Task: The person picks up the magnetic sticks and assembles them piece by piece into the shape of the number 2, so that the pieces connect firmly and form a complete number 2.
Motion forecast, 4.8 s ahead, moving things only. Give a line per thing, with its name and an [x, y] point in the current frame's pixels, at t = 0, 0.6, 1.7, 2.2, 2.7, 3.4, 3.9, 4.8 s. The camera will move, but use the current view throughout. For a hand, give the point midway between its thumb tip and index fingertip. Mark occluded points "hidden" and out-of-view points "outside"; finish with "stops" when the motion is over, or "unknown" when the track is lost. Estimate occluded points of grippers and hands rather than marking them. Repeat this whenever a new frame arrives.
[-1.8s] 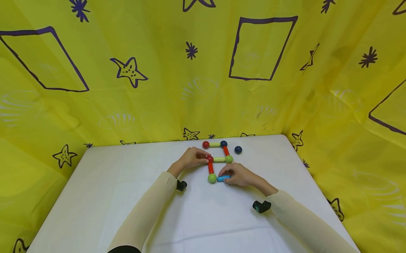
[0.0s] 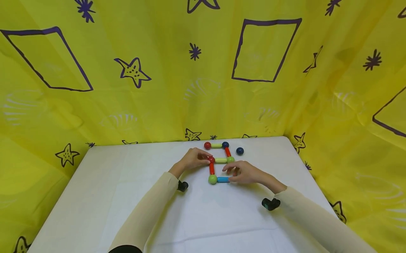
dark blue magnetic ball: [240, 151] [240, 151] [240, 151] [240, 152] [240, 152] [244, 157] [245, 163] [238, 177]
right hand: [229, 177] [243, 167] [243, 151] [243, 152] [243, 153] [247, 158] [249, 164] [241, 178]

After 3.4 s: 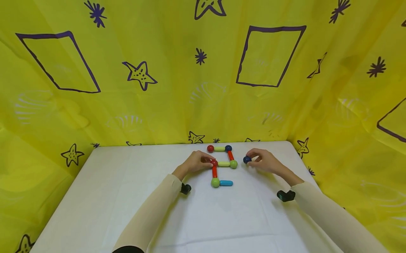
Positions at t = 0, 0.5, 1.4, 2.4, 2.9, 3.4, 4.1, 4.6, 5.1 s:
dark blue magnetic ball: [247, 160] [248, 166] [241, 180] stops
left hand: [217, 164] [217, 164] [217, 164] [221, 166] [233, 178] [233, 184] stops
right hand: [250, 161] [252, 167] [244, 181] stops

